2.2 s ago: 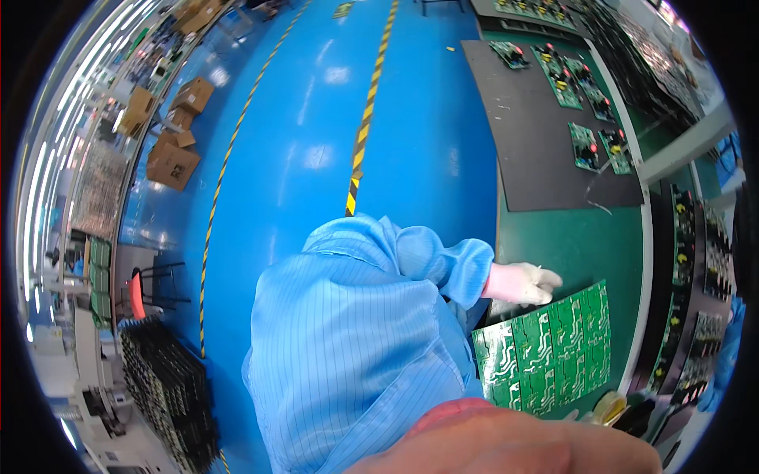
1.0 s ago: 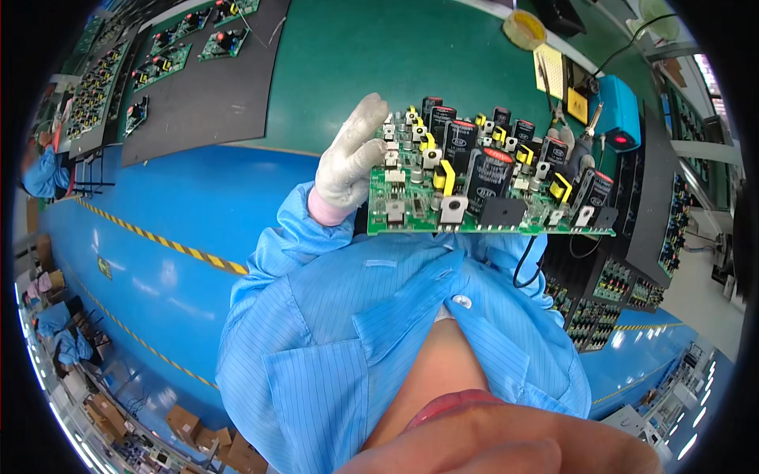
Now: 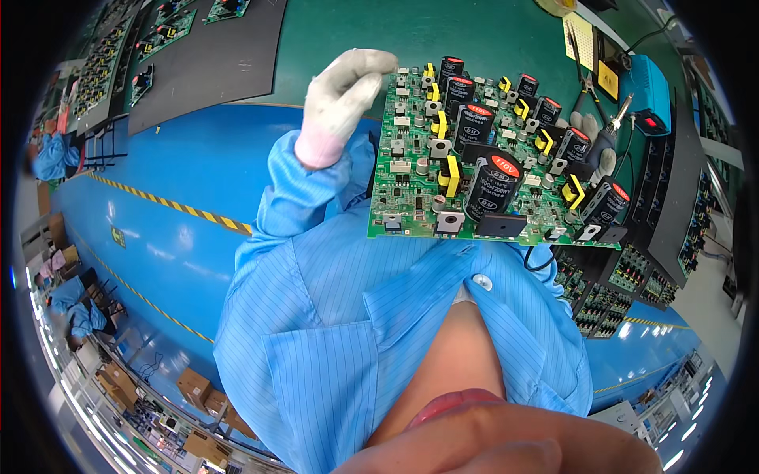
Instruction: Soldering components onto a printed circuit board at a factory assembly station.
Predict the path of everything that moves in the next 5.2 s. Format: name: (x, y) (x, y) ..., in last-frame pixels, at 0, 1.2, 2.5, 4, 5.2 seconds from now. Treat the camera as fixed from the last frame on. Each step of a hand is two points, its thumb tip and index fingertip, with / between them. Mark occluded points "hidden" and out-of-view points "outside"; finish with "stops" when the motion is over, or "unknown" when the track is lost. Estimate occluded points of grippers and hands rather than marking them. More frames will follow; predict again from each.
green circuit board panel: (489, 164) (501, 159) (470, 90) (441, 53) (456, 87)
soldering iron: (607, 136) (609, 126) (578, 83) (424, 33) (551, 75)
left hand: (377, 79)/(390, 65) (364, 226)/(376, 196) (375, 29)/(385, 22) (378, 43)/(389, 43) (391, 62)/(394, 45)
right hand: (609, 156)/(588, 121) (609, 175)/(606, 142) (549, 68)/(586, 63) (438, 38)/(434, 33) (528, 76)/(555, 56)

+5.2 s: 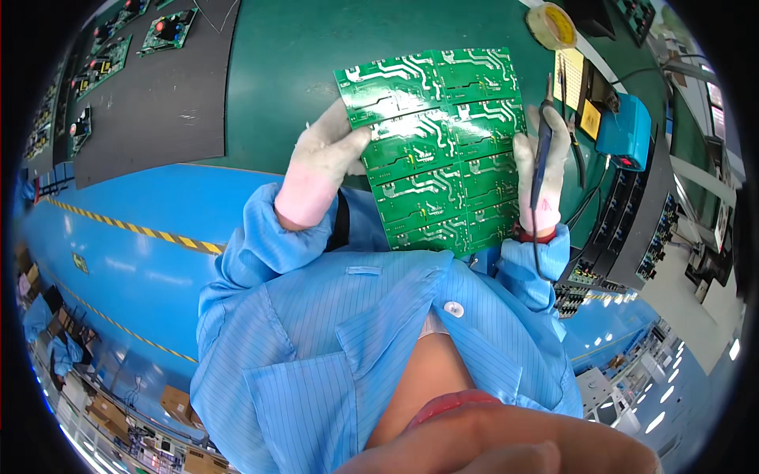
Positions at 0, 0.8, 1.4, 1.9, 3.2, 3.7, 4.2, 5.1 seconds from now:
green circuit board panel: (441, 152) (460, 265) (447, 253) (475, 276) (490, 286) (528, 248) (501, 155) (457, 140)
soldering iron: (544, 136) (583, 205) (577, 219) (582, 216) (589, 217) (570, 215) (592, 179) (546, 154)
left hand: (370, 125)/(371, 90) (347, 270)/(361, 232) (413, 153)/(419, 120) (474, 262)/(477, 203) (505, 333)/(498, 257) (364, 408)/(587, 318) outside/(577, 11) (376, 38)/(453, 45)
right hand: (520, 137)/(552, 111) (579, 228)/(560, 180) (576, 239)/(562, 191) (582, 231)/(559, 202) (589, 245)/(576, 201) (535, 180)/(595, 189) (550, 166)/(602, 152) (541, 215)/(564, 165)

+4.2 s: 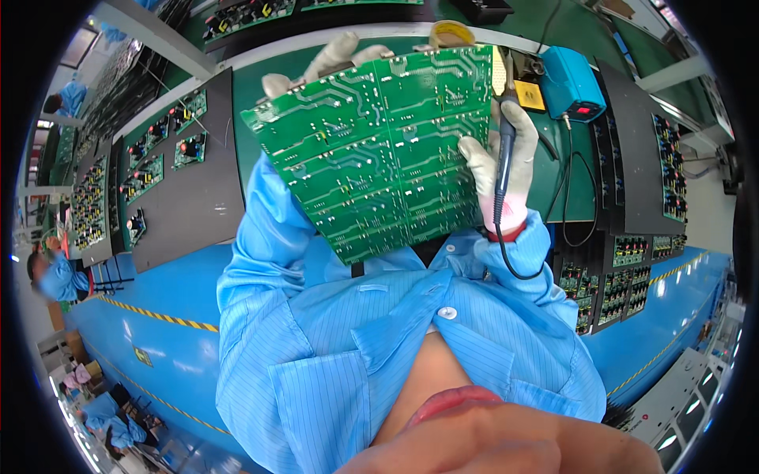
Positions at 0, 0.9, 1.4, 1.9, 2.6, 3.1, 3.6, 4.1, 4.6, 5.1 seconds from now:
green circuit board panel: (389, 154) (387, 175) (390, 180) (389, 179) (389, 177) (387, 178) (395, 179) (398, 184) (397, 186) (395, 193)
soldering iron: (506, 133) (448, 138) (441, 154) (436, 152) (437, 152) (436, 152) (488, 139) (478, 143) (484, 148) (484, 151)
left hand: (262, 85)/(355, 40) (312, 123)/(356, 104) unknown
right hand: (460, 145)/(503, 107) (464, 183)/(464, 136) (447, 184)/(445, 158) (446, 175)/(442, 154) (448, 175)/(444, 157) (448, 178)/(443, 158) (461, 164)/(497, 123) (450, 167)/(484, 129) (455, 170)/(491, 136) (457, 175)/(495, 145)

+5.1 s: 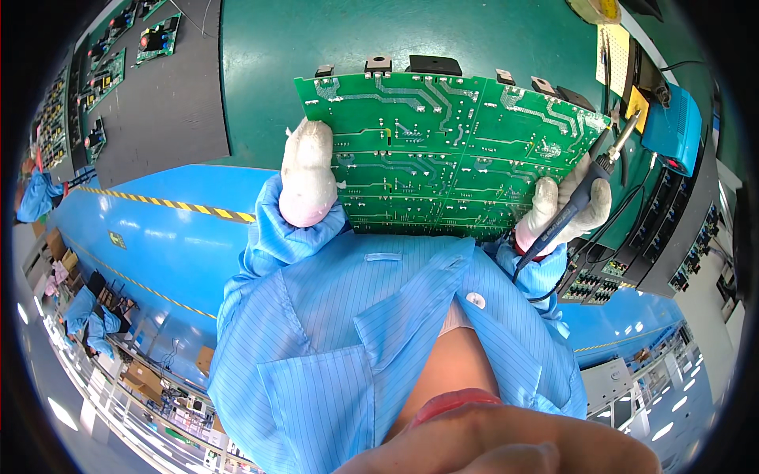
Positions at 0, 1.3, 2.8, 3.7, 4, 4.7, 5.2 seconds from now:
green circuit board panel: (453, 160) (453, 130) (453, 130) (453, 130) (453, 130) (463, 136) (463, 148)
soldering iron: (589, 184) (626, 129) (534, 70) (542, 62) (616, 93) (598, 141) (605, 157)
solder wire: (192, 24) outside (398, 10) outside outside outside outside
left hand: (309, 128)/(344, 102) (299, 8)/outside (379, 30)/(392, 15) (360, 16)/(370, 2) (315, 18)/outside (330, 79)/(326, 59) (323, 86)/(322, 62)
right hand: (542, 185)/(605, 188) (619, 194)/(636, 124) (559, 80)/(533, 58) (588, 80)/(549, 48) (630, 140)/(636, 91) (562, 157)/(611, 144) (562, 170)/(617, 165)

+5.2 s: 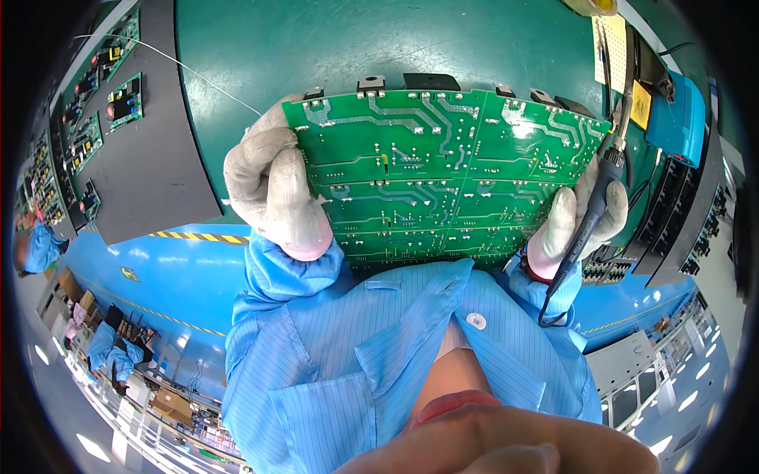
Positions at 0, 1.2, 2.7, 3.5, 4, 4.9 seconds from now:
green circuit board panel: (453, 184) (445, 164) (443, 167) (432, 164) (428, 160) (441, 165)
soldering iron: (607, 178) (565, 173) (604, 227) (600, 239) (596, 237) (594, 196)
solder wire: (190, 69) (220, 83) (159, 52) (127, 34) (133, 38) (178, 58)
left hand: (291, 155)/(280, 136) (304, 135)/(310, 118) (269, 167)/(268, 139) (265, 168)/(270, 141) (270, 161)/(271, 140) (267, 128)/(276, 109)
right hand: (561, 194)/(621, 187) (540, 193)/(577, 163) (547, 241)/(621, 238) (544, 261)/(605, 257) (540, 261)/(603, 256) (557, 223)/(611, 189)

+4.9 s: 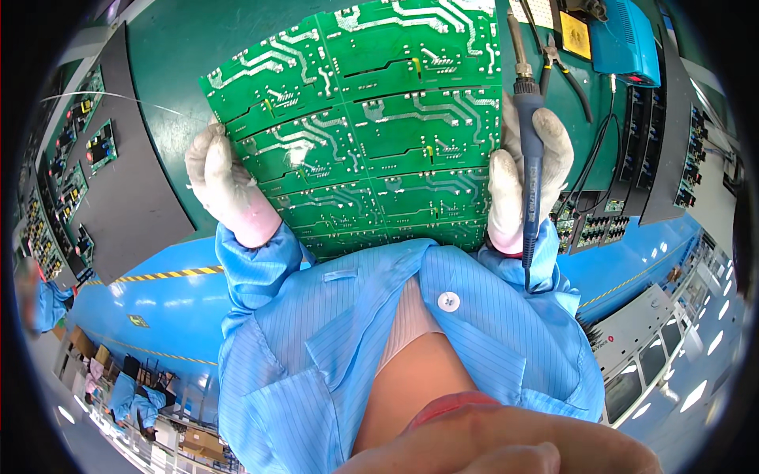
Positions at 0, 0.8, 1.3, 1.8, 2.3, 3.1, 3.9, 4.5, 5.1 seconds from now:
green circuit board panel: (362, 136) (368, 135) (366, 131) (366, 131) (366, 131) (366, 131) (366, 131) (364, 135) (384, 134)
soldering iron: (529, 124) (506, 100) (533, 63) (503, 41) (504, 30) (552, 54) (623, 75) (541, 84) (540, 94)
solder wire: (130, 101) (169, 71) (257, 49) (371, 48) (375, 46) (164, 121) (143, 122) (167, 121) (195, 100)
left hand: (210, 142)/(216, 125) (234, 83)/(240, 69) (308, 80)/(310, 62) (357, 61)/(361, 54) (361, 60)/(366, 56) (261, 130)/(257, 114) (242, 142)/(242, 124) (236, 140)/(233, 117) (253, 126)/(261, 111)
right hand: (497, 163)/(547, 113) (485, 125)/(518, 81) (569, 77)/(533, 38) (531, 36)/(493, 17) (529, 20)/(492, 9) (589, 77)/(553, 32) (626, 103)/(636, 75) (533, 115)/(562, 70) (515, 107)/(560, 76)

